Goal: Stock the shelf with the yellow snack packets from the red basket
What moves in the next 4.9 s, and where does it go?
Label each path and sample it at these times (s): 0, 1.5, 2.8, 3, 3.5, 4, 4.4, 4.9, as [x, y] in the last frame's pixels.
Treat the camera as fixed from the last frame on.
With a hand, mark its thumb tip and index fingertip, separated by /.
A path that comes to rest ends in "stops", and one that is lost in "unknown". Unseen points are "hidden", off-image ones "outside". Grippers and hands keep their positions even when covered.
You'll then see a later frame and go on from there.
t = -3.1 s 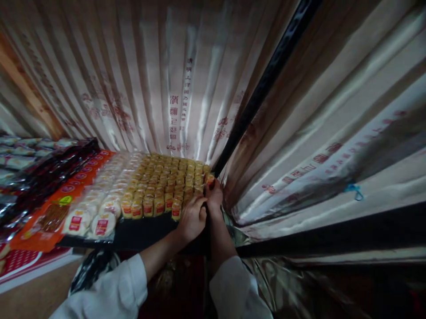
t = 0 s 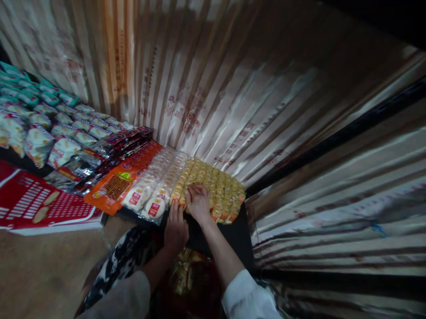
left hand: [182, 220]/[183, 205] [185, 218]/[185, 203] [185, 223]/[191, 211] [189, 225]/[194, 212] [190, 223]/[194, 210] [188, 223]/[194, 210] [188, 224]/[193, 211] [202, 226]/[206, 215]
right hand: [187, 191]/[187, 187] [193, 168]/[192, 172] [196, 201]/[195, 194] [196, 199]/[195, 192] [199, 186]/[198, 182] [198, 174]/[196, 175] [211, 207]/[206, 201] [211, 212]/[203, 204]

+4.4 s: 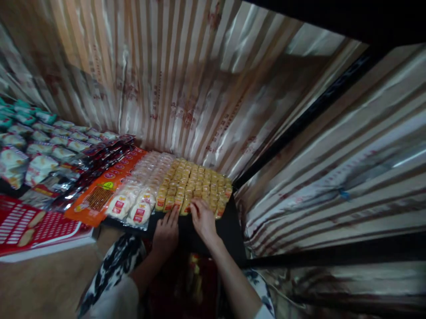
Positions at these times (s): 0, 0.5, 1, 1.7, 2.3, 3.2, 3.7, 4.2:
left hand: [175, 225]/[180, 211] [189, 224]/[193, 214] [188, 224]/[193, 212] [188, 225]/[193, 212] [188, 227]/[195, 217] [198, 219]/[198, 209] stops
right hand: [193, 204]/[189, 200] [195, 209]/[188, 202] [189, 190]/[184, 184] [195, 179]/[191, 177] [212, 219]/[207, 212] [194, 190]/[191, 189] unknown

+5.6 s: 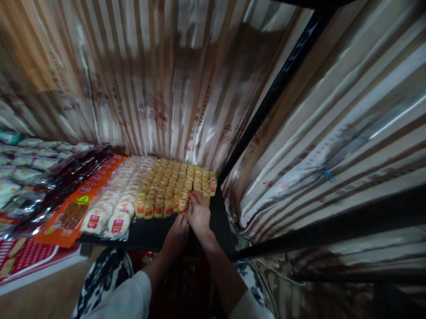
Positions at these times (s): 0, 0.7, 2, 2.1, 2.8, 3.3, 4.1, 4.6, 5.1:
right hand: [190, 202]/[187, 192] [189, 187]/[185, 180] [187, 171]/[188, 165] [194, 173]/[193, 166] [201, 217]/[196, 204] [200, 200]/[196, 192] [200, 186]/[196, 177] [200, 180]/[196, 176] unknown

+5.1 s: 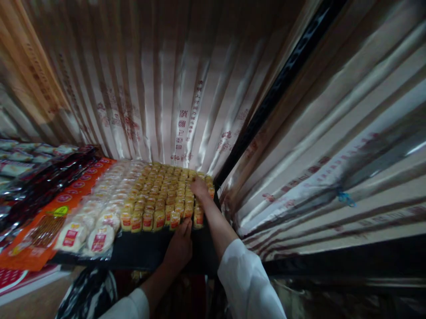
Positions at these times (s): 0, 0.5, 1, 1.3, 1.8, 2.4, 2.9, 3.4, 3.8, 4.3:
left hand: [186, 239]/[192, 222] [186, 239]/[193, 222] [186, 239]/[192, 222] [186, 239]/[193, 223] [185, 240]/[193, 224] [201, 235]/[203, 222] [199, 230]/[201, 218] stops

